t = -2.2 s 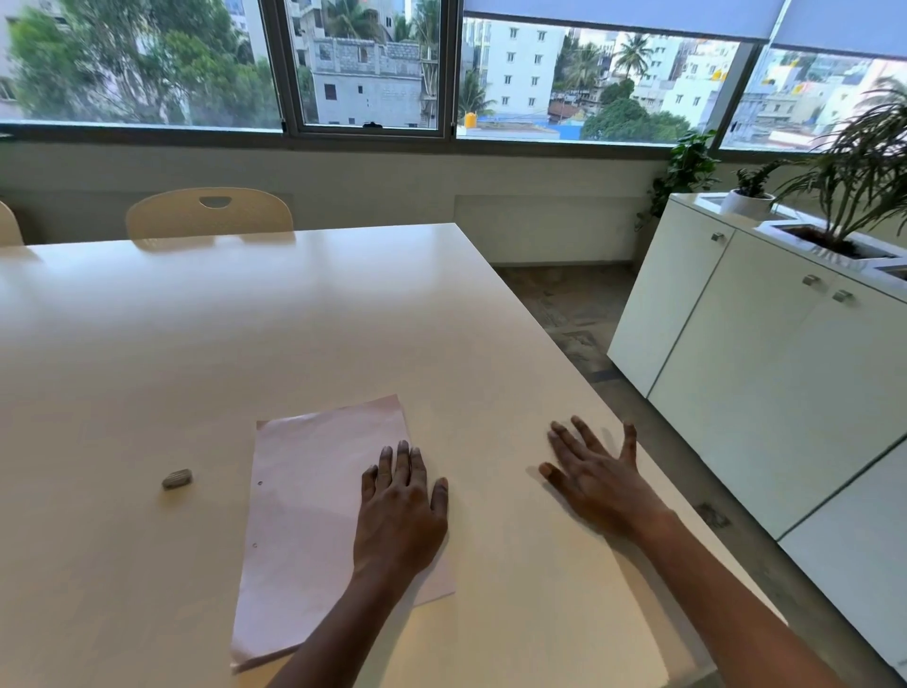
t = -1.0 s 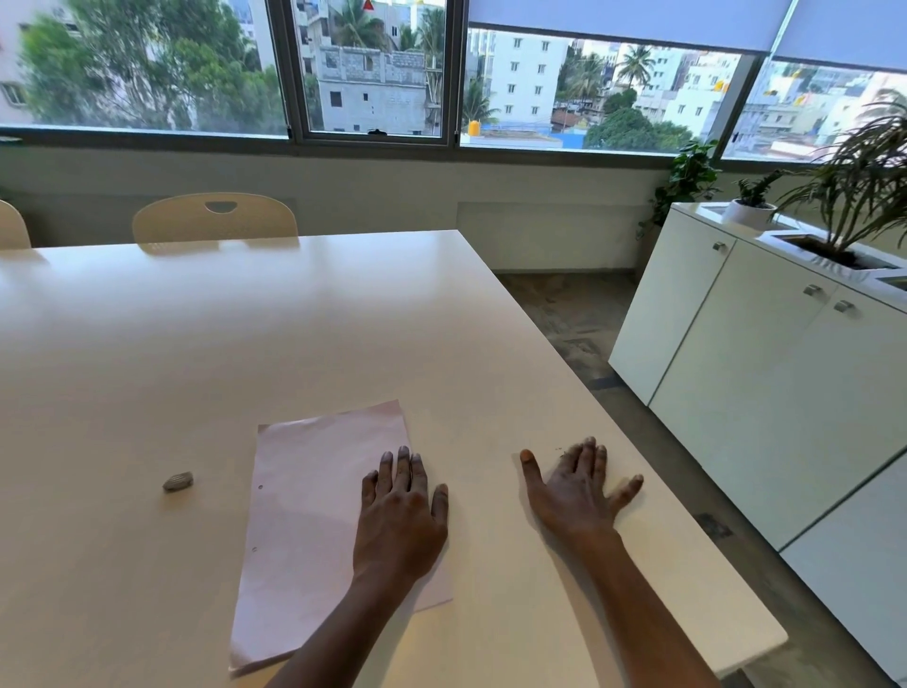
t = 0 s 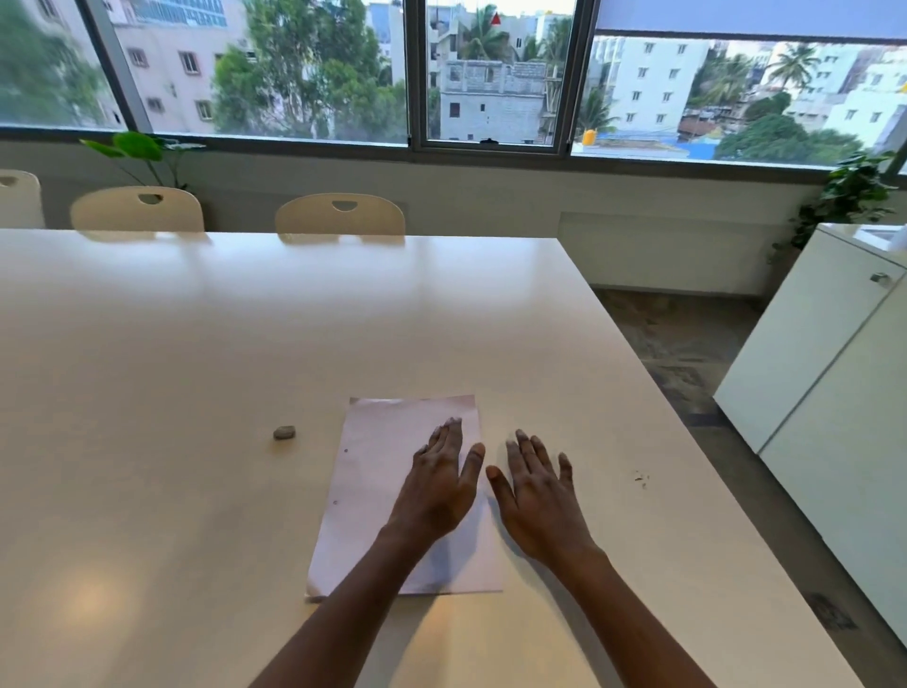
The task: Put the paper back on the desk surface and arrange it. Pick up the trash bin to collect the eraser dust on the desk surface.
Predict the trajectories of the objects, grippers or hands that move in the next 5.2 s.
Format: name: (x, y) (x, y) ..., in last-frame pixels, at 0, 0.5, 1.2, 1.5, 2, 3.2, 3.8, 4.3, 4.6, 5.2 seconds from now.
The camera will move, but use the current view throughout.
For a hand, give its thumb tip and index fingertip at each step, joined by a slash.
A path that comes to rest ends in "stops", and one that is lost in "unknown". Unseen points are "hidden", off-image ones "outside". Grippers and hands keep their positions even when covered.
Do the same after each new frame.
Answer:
blue plastic trash bin: hidden hidden hidden hidden (660, 666) (660, 666) (650, 665) (689, 619) (756, 565) (885, 471)
left hand: (478, 445)/(455, 413) (464, 459)/(443, 423) (608, 476)/(562, 448) (612, 475)/(571, 445) (602, 473)/(563, 449) (654, 585)/(654, 586) (612, 656)/(613, 661) (639, 606)/(642, 606) (690, 552)/(695, 549) (776, 452)/(803, 452)
right hand: (495, 468)/(511, 434) (501, 464)/(515, 432) (696, 474)/(684, 450) (698, 473)/(687, 444) (705, 473)/(687, 449) (736, 587)/(734, 604) (683, 664)/(675, 662) (727, 624)/(716, 615) (802, 569)/(787, 558) outside/(906, 454)

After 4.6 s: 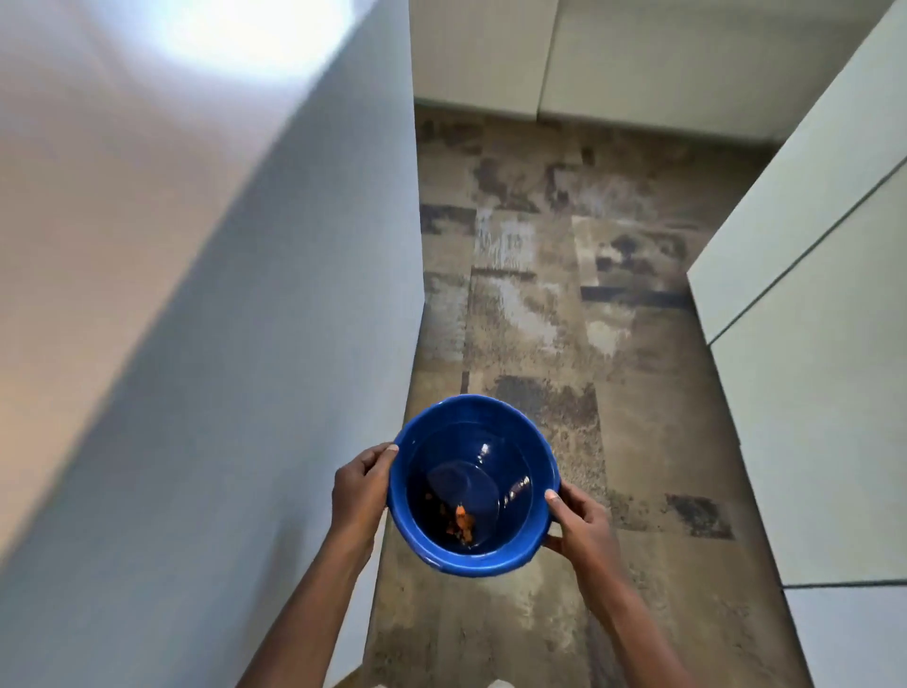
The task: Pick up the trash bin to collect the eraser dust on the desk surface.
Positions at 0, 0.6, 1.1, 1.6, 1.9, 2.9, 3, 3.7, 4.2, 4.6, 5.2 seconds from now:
blue plastic trash bin: (473, 485) (496, 353) (421, 383) (370, 391) (360, 394) (345, 400) (336, 400) (314, 403) (320, 392) (317, 391) (319, 399)
left hand: (393, 454)/(404, 451) (296, 284)/(336, 287) (265, 312)/(257, 312) outside outside (40, 369)/(67, 252) outside/(25, 246) outside (17, 297)/outside (25, 323)/(7, 240) (43, 289)/outside
right hand: (548, 498)/(536, 480) (679, 334)/(640, 320) (580, 364)/(585, 304) (500, 386)/(512, 329) (487, 393)/(501, 329) (480, 408)/(494, 333) (482, 409)/(496, 331) (475, 405)/(463, 330) (476, 394)/(468, 324) (474, 387)/(466, 317) (478, 395)/(466, 324)

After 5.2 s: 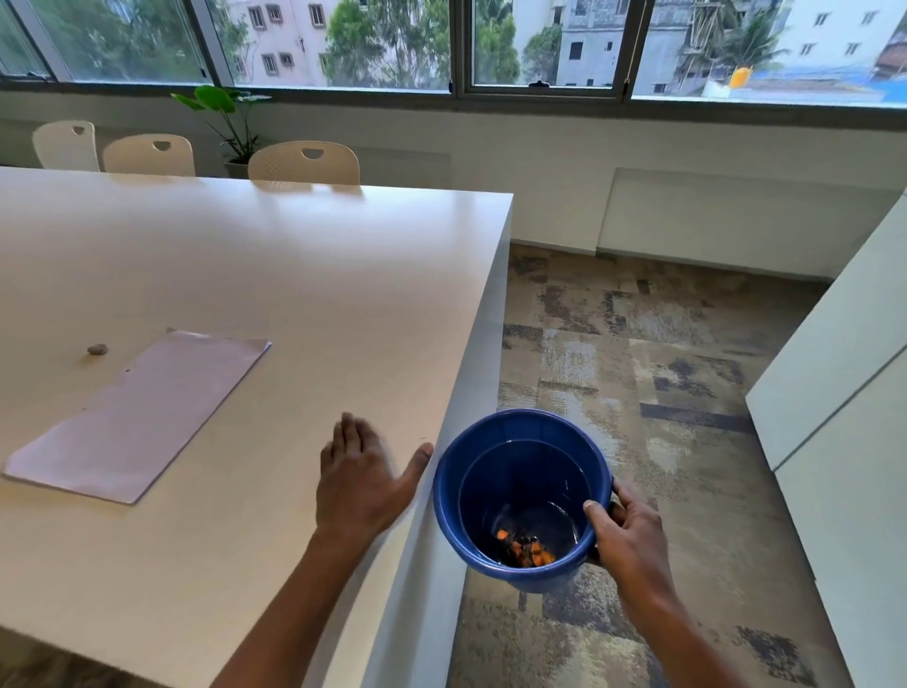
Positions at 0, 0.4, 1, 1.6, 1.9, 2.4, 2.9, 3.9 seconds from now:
blue plastic trash bin: (523, 498) (525, 496) (523, 497) (524, 498) (528, 503) (557, 546) (531, 621) (526, 638)
left hand: (428, 445)/(359, 413) (461, 455)/(407, 399) (418, 435)/(394, 422) (458, 441)/(410, 413) (531, 488)/(519, 467) (485, 514)/(501, 539) (477, 597)/(487, 607) (487, 601)/(486, 617)
right hand: (587, 503)/(586, 472) (587, 502)/(586, 473) (587, 503)/(588, 475) (587, 503)/(588, 474) (594, 512)/(591, 484) (611, 549)/(606, 523) (572, 644)/(562, 611) (551, 668)/(556, 636)

